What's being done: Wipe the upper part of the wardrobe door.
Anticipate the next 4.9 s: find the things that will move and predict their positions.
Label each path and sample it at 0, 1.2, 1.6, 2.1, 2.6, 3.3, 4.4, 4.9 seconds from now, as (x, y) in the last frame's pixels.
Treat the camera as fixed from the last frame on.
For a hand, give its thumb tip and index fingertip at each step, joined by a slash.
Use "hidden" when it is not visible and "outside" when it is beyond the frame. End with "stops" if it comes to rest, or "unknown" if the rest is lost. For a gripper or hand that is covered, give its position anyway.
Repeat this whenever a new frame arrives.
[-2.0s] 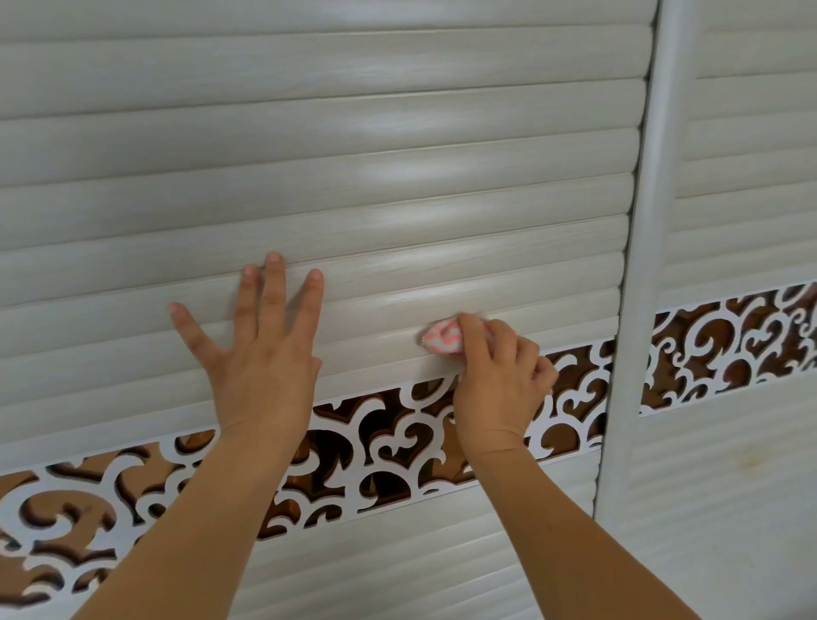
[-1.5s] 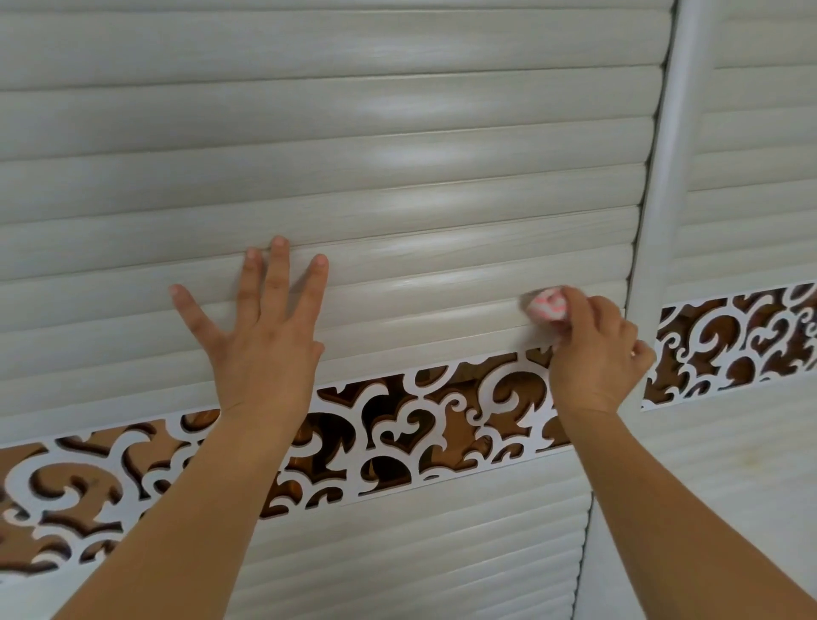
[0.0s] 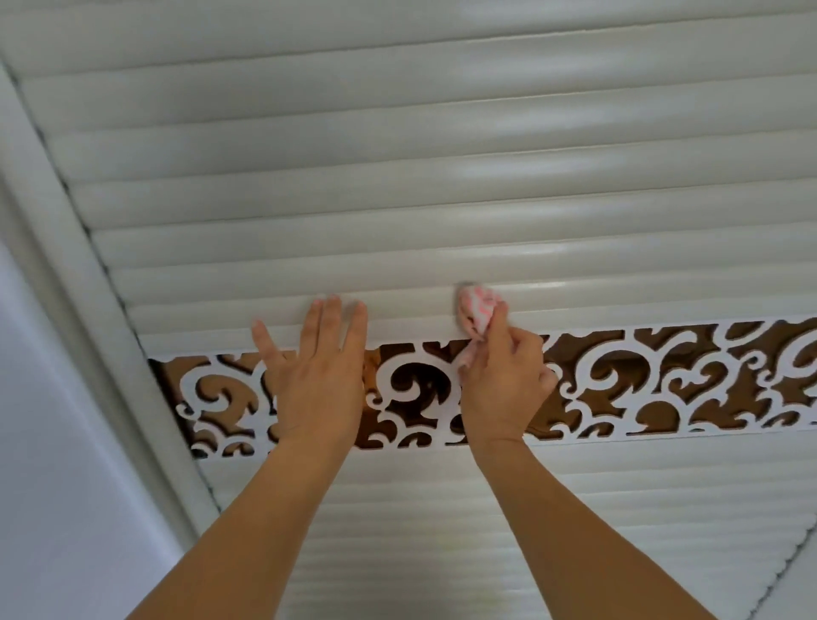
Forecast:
pink and white zigzag cloth: (477, 311) (138, 368) (150, 429) (92, 358) (136, 461) (108, 416) (155, 488) (205, 586)
left hand: (331, 361)/(353, 287) (191, 497)/(172, 440) (206, 537)/(198, 477) (219, 523)/(206, 466) (233, 535)/(211, 488) (275, 611)/(259, 535) (324, 595)/(292, 564) outside/(311, 600)
right hand: (474, 352)/(502, 304) (188, 399)/(165, 356) (197, 425)/(155, 397) (159, 378)/(112, 342) (174, 457)/(137, 434) (157, 405)/(125, 389) (190, 479)/(158, 462) (240, 581)/(224, 578)

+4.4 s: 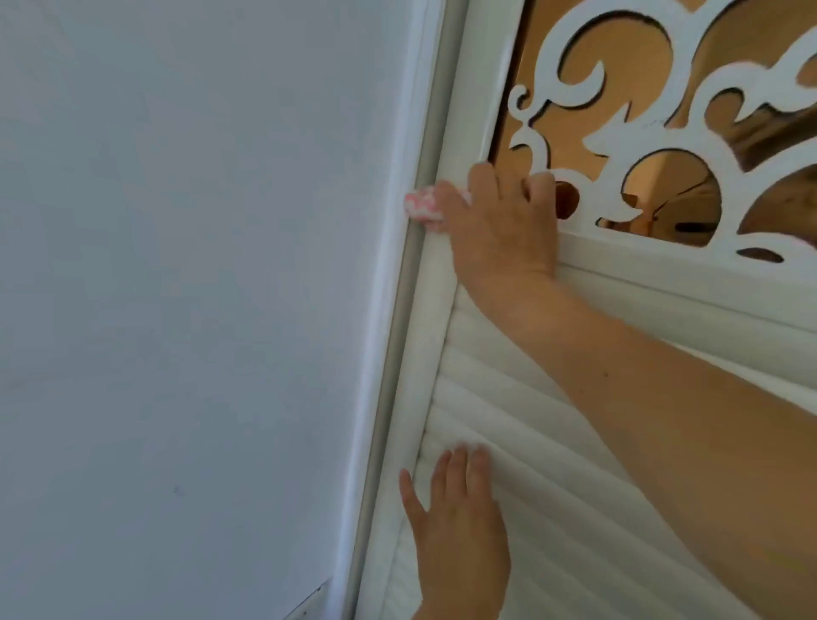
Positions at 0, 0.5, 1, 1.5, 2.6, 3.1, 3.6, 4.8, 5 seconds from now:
pink and white zigzag cloth: (426, 206) (379, 410) (411, 460) (476, 313) outside (706, 487) outside outside outside
left hand: (503, 544)/(487, 462) (460, 585)/(467, 540) (438, 567)/(445, 526) (534, 496)/(539, 423) (589, 504)/(592, 428) (606, 537)/(642, 468) (606, 527)/(645, 463) (576, 522)/(601, 449) (566, 518)/(599, 449)
right hand: (469, 217)/(446, 176) (414, 435)/(397, 422) (433, 511)/(413, 449) (517, 345)/(502, 305) outside (739, 553)/(737, 479) outside outside outside

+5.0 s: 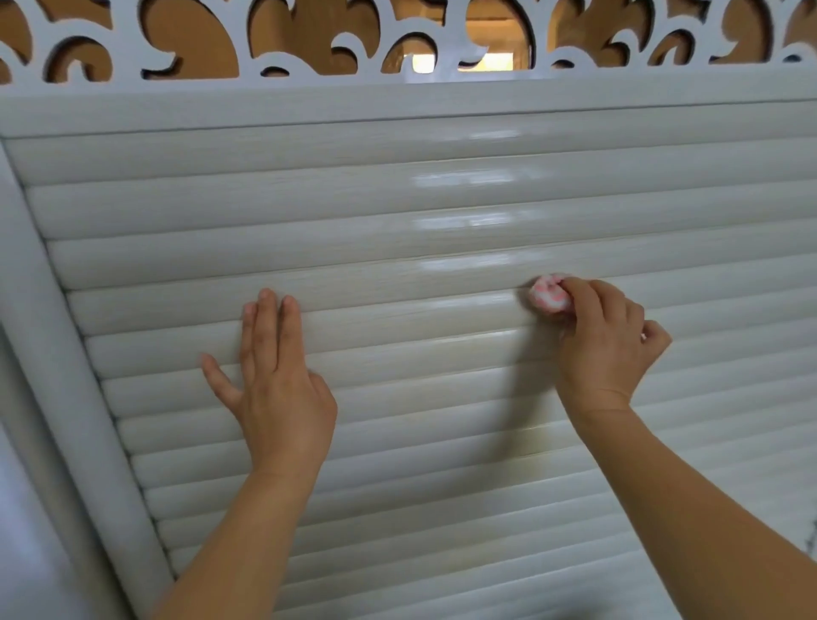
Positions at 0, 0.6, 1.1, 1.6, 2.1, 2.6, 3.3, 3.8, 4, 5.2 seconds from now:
pink and white zigzag cloth: (550, 295) (366, 359) (552, 334) (538, 349) (353, 373) (499, 353) (341, 435) (334, 440) (265, 455) hidden
left hand: (298, 380)/(284, 300) (296, 394)/(287, 320) (303, 391)/(288, 319) (293, 420)/(269, 349) (296, 460)/(262, 388) (292, 461)/(264, 387) (259, 475)/(238, 403) (229, 524)/(183, 456) (203, 553)/(154, 480) (232, 457)/(229, 397)
right hand: (578, 320)/(566, 282) (391, 379)/(378, 348) (578, 352)/(567, 324) (556, 357)/(556, 347) (374, 383)/(366, 377) (522, 346)/(502, 329) (359, 451)/(345, 431) (356, 448)/(343, 421) (295, 458)/(279, 434) unknown

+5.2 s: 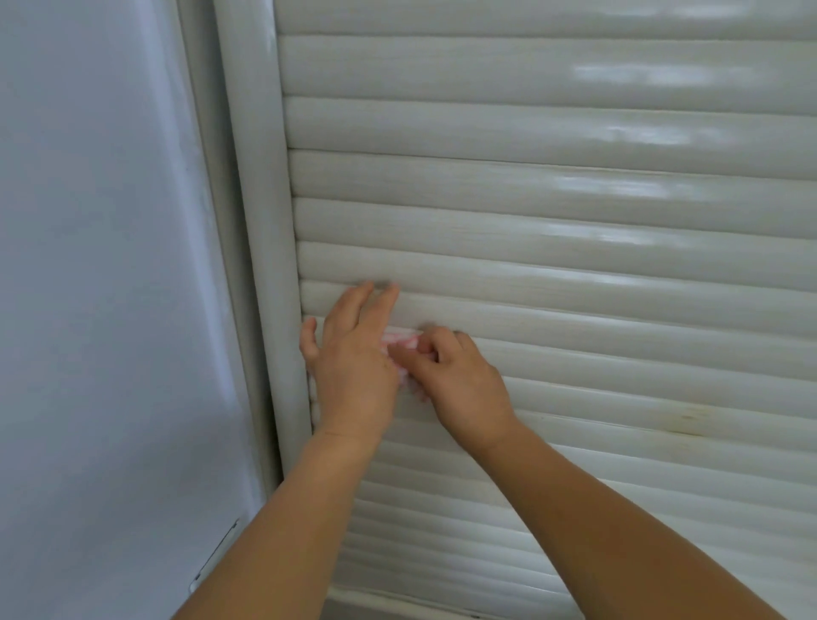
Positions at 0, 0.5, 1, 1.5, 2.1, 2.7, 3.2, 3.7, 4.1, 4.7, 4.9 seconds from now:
pink and white zigzag cloth: hidden (632, 342) (601, 280) (779, 218) outside outside outside outside outside outside outside
left hand: (388, 337)/(390, 283) (426, 333)/(408, 270) (551, 335)/(523, 265) (592, 337)/(589, 254) (583, 345)/(580, 257) outside outside (787, 337)/(775, 210) (765, 346)/(763, 216) (764, 338)/(779, 210) (770, 342)/(772, 214)

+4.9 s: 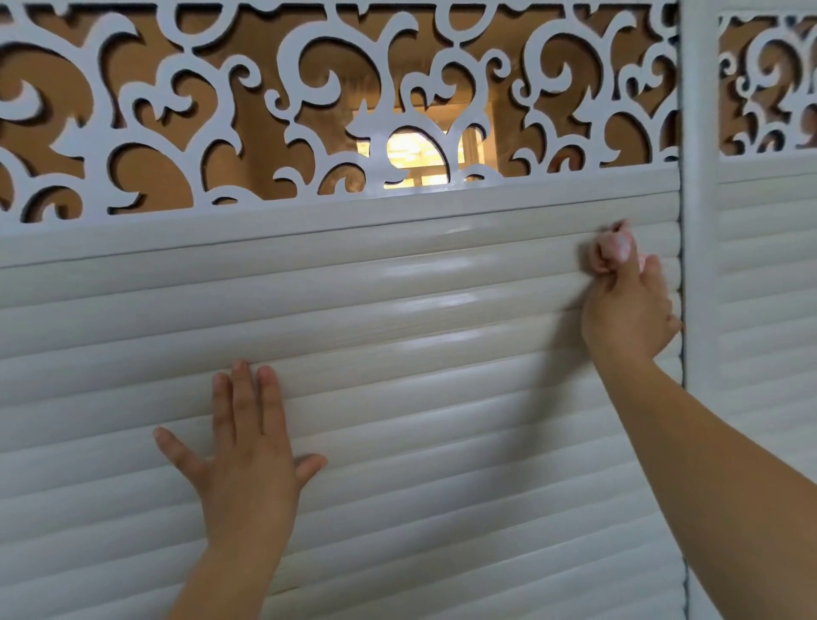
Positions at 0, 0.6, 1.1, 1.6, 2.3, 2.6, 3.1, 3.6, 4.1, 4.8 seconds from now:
pink and white zigzag cloth: (614, 249) (419, 443) (584, 412) (416, 478) (504, 482) (462, 523) (447, 469) (555, 442) (521, 473) (650, 435)
left hand: (317, 475)/(258, 381) (332, 457)/(315, 384) (360, 481)/(350, 403) (359, 487)/(350, 406) (360, 482)/(351, 404) (358, 489)/(350, 409) (362, 483)/(351, 405) (395, 479)/(346, 408) (451, 522)/(464, 444) (463, 535)/(470, 438)
right hand: (615, 273)/(630, 237) (444, 474)/(421, 429) (602, 430)/(595, 393) (434, 511)/(426, 465) (508, 507)/(515, 468) (454, 533)/(457, 519) (448, 482)/(450, 463) (558, 440)/(564, 429) (525, 483)/(518, 452) (650, 441)/(657, 424)

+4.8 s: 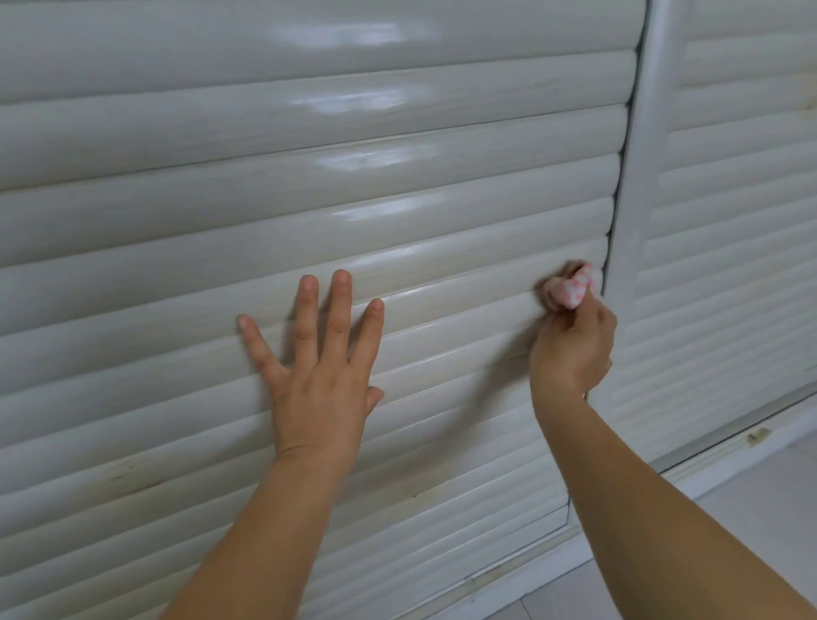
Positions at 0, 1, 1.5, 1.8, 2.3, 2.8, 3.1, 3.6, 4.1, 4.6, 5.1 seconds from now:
pink and white zigzag cloth: (569, 288) (586, 326) (389, 420) (463, 367) (290, 451) (290, 420) (229, 428) outside (182, 406) outside (130, 459)
left hand: (364, 405)/(366, 301) (359, 395)/(364, 299) (310, 390)/(352, 315) (164, 544)/(211, 441) outside/(107, 549) (132, 616)/(90, 550) (137, 615)/(77, 567) outside/(33, 607) outside/(25, 600) outside/(53, 587) outside/(55, 582)
right hand: (568, 293)/(578, 276) (590, 335)/(586, 336) (410, 412)/(408, 428) (468, 377)/(474, 346) (303, 444)/(302, 461) (304, 432)/(306, 395) (240, 441)/(249, 412) (32, 528)/(22, 473) (221, 430)/(197, 388) outside (188, 459)/(130, 436)

